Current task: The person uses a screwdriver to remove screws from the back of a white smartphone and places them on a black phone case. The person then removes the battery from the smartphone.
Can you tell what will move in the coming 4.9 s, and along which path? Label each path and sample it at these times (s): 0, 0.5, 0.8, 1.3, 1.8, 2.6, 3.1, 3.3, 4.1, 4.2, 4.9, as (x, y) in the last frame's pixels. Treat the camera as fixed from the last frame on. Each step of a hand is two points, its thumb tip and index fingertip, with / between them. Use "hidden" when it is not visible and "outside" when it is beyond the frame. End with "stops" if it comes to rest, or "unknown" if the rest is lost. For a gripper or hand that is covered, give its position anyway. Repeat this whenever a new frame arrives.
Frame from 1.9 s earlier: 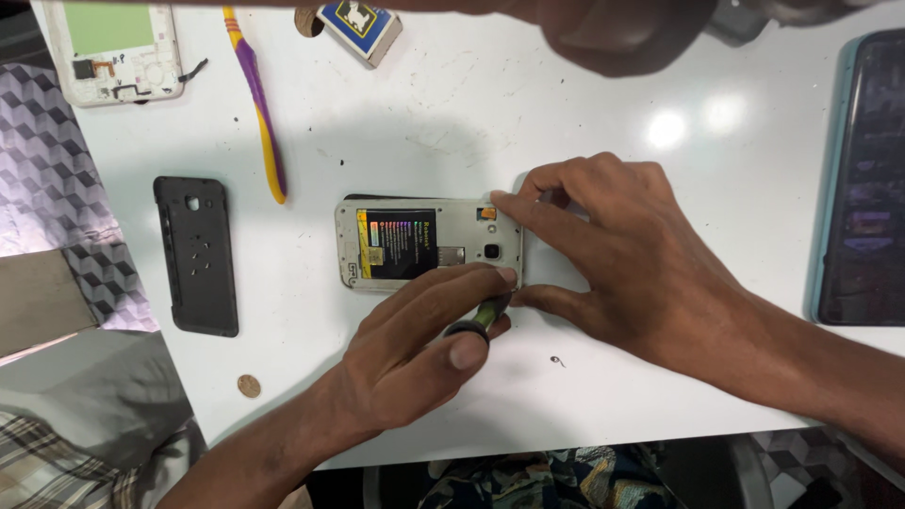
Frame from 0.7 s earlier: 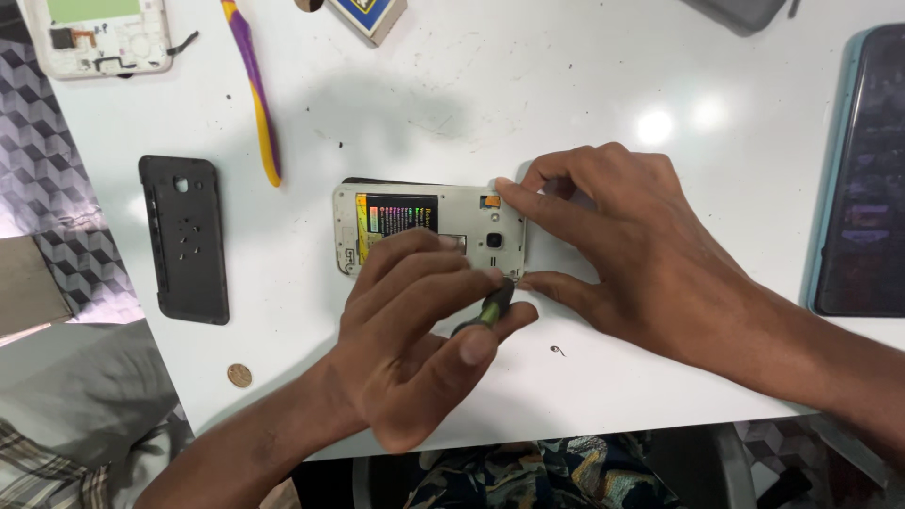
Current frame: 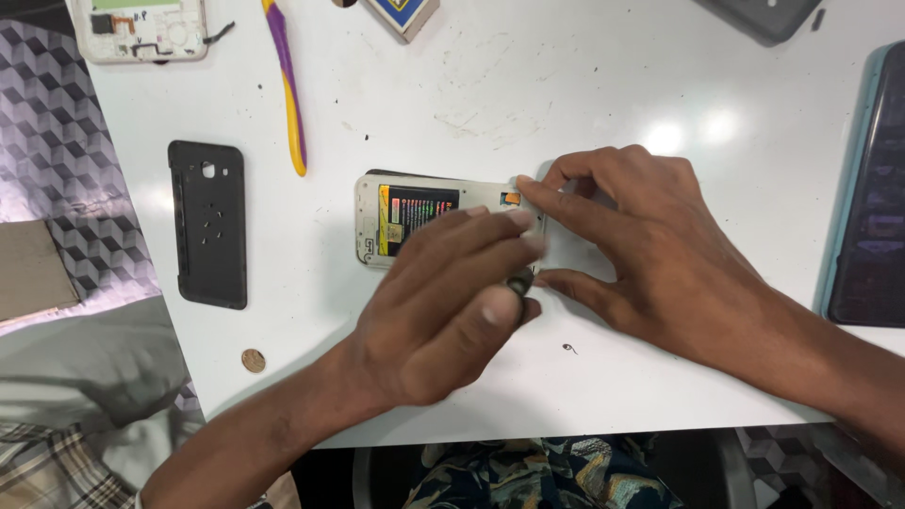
green and black screwdriver: (519, 284) (497, 302) (509, 302) (506, 311) (516, 328) (516, 324) (502, 321) (503, 322) outside outside (31, 250)
left hand: (551, 323)/(524, 290) (565, 319)/(521, 296) (546, 332)/(510, 331) (557, 322)/(528, 315) (557, 336)/(516, 356) (555, 326)/(514, 332) (549, 326)/(501, 328) (547, 327)/(501, 333) (62, 265)/outside (58, 251)/outside (79, 233)/outside
right hand: (545, 293)/(518, 198) (544, 295)/(516, 200) (543, 295)/(515, 200) (545, 295)/(516, 200) (548, 296)/(519, 197) (546, 295)/(521, 198) (545, 296)/(517, 201) (543, 296)/(515, 200) (560, 268)/(539, 166) (562, 258)/(542, 155) (555, 265)/(538, 166)

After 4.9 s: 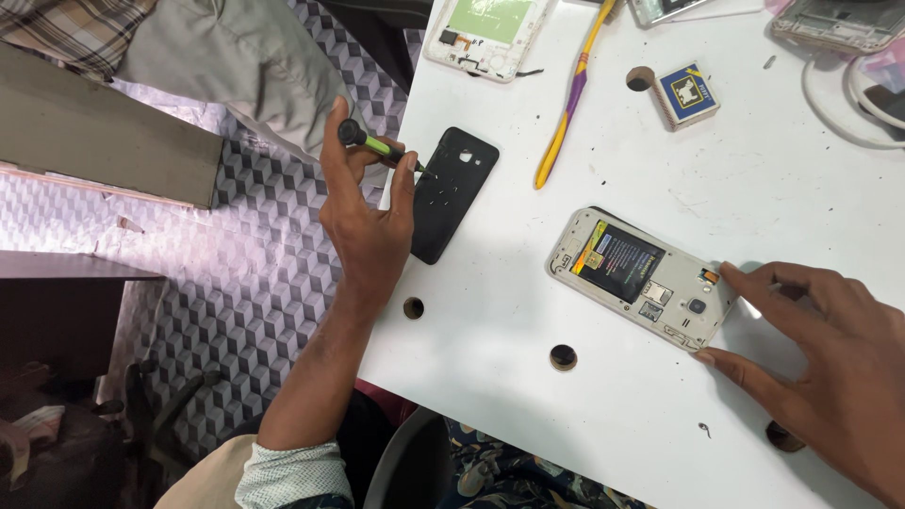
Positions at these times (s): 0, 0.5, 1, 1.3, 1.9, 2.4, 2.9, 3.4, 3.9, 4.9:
green and black screwdriver: (385, 150) (391, 150) (402, 156) (395, 152) (381, 150) (387, 153) (381, 151) (376, 149) (366, 145) (585, 233)
left hand: (404, 156)/(338, 111) (413, 156)/(375, 116) (438, 164)/(428, 161) (429, 164)/(422, 162) (420, 158)/(416, 151) (422, 157)/(417, 158) (422, 161)/(416, 158) (420, 159)/(418, 160) (419, 169)/(325, 128) (577, 249)/(602, 193)
right hand: (711, 366)/(734, 283) (712, 368)/(736, 283) (714, 369)/(735, 284) (713, 369)/(733, 282) (720, 368)/(736, 275) (720, 370)/(738, 278) (719, 370)/(739, 280) (719, 370)/(743, 282) (728, 375)/(744, 280) (727, 378)/(750, 282)

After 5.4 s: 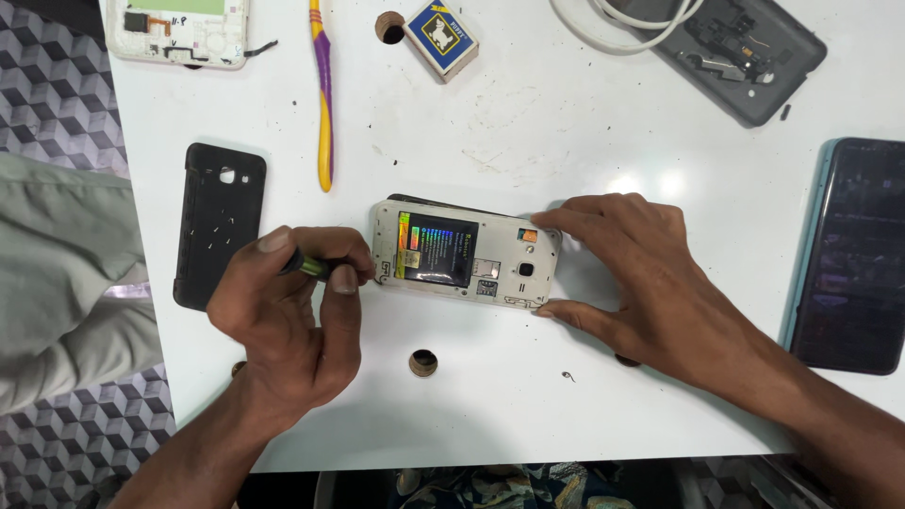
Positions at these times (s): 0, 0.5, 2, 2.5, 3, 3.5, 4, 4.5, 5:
green and black screwdriver: (317, 267) (346, 238) (426, 289) (431, 321) (436, 308) (371, 270) (100, 112) (154, 65) (116, 50)
white smartphone with open back: (465, 254) (464, 259) (488, 247) (497, 245) (498, 245) (494, 232) (487, 224) stops
black and yellow phone battery: (436, 250) (436, 250) (474, 265) (475, 272) (471, 271) (442, 266) (215, 103) (258, 71) (289, 90)
left hand: (341, 262)/(293, 235) (349, 255)/(348, 219) (453, 333)/(438, 264) (449, 329)/(447, 257) (457, 332)/(453, 263) (394, 271)/(393, 233) (151, 107)/(159, 94) (193, 80)/(210, 62) (157, 64)/(192, 55)
right hand: (549, 328)/(538, 228) (546, 340)/(536, 228) (541, 296)/(529, 227) (541, 294)/(526, 231) (543, 293)/(526, 231) (548, 282)/(523, 217) (542, 271)/(519, 209) (538, 273)/(517, 210) (545, 273)/(524, 210)

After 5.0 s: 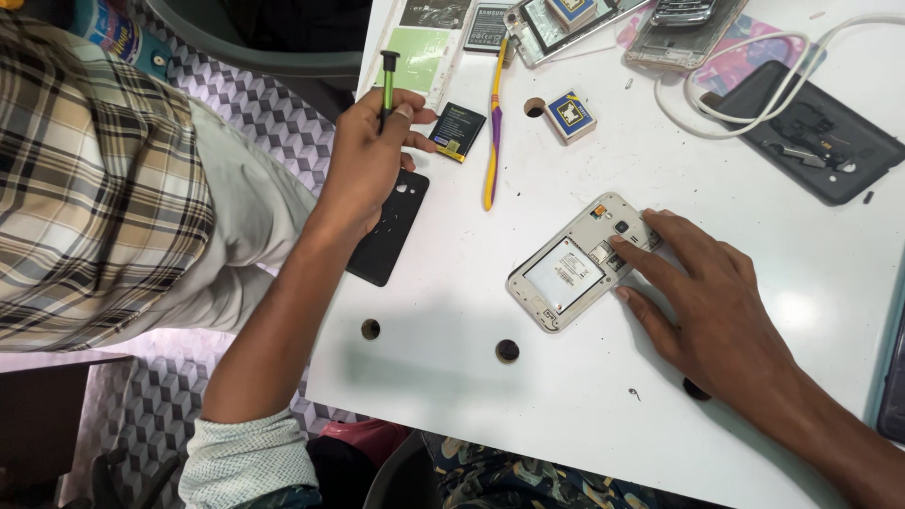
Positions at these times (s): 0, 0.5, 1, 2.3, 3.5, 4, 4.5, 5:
green and black screwdriver: (387, 99) (611, 329) (790, 251) (745, 266) (700, 286) (697, 281) (696, 281) (706, 275)
white smartphone with open back: (583, 262) (583, 262) (599, 287) (586, 301) (576, 292) stops
left hand: (405, 110)/(423, 110) (621, 362)/(647, 331) (564, 353)/(580, 295) (593, 359)/(584, 269) (586, 340)/(580, 302) (581, 334)/(579, 298) (591, 336)/(588, 294) (555, 356)/(582, 292)
right hand: (626, 304)/(618, 250) (599, 404)/(623, 263) (752, 266)/(728, 255) (710, 281)/(698, 272) (679, 298)/(657, 293) (677, 295)/(652, 288) (676, 294)/(652, 285) (688, 292)/(665, 276)

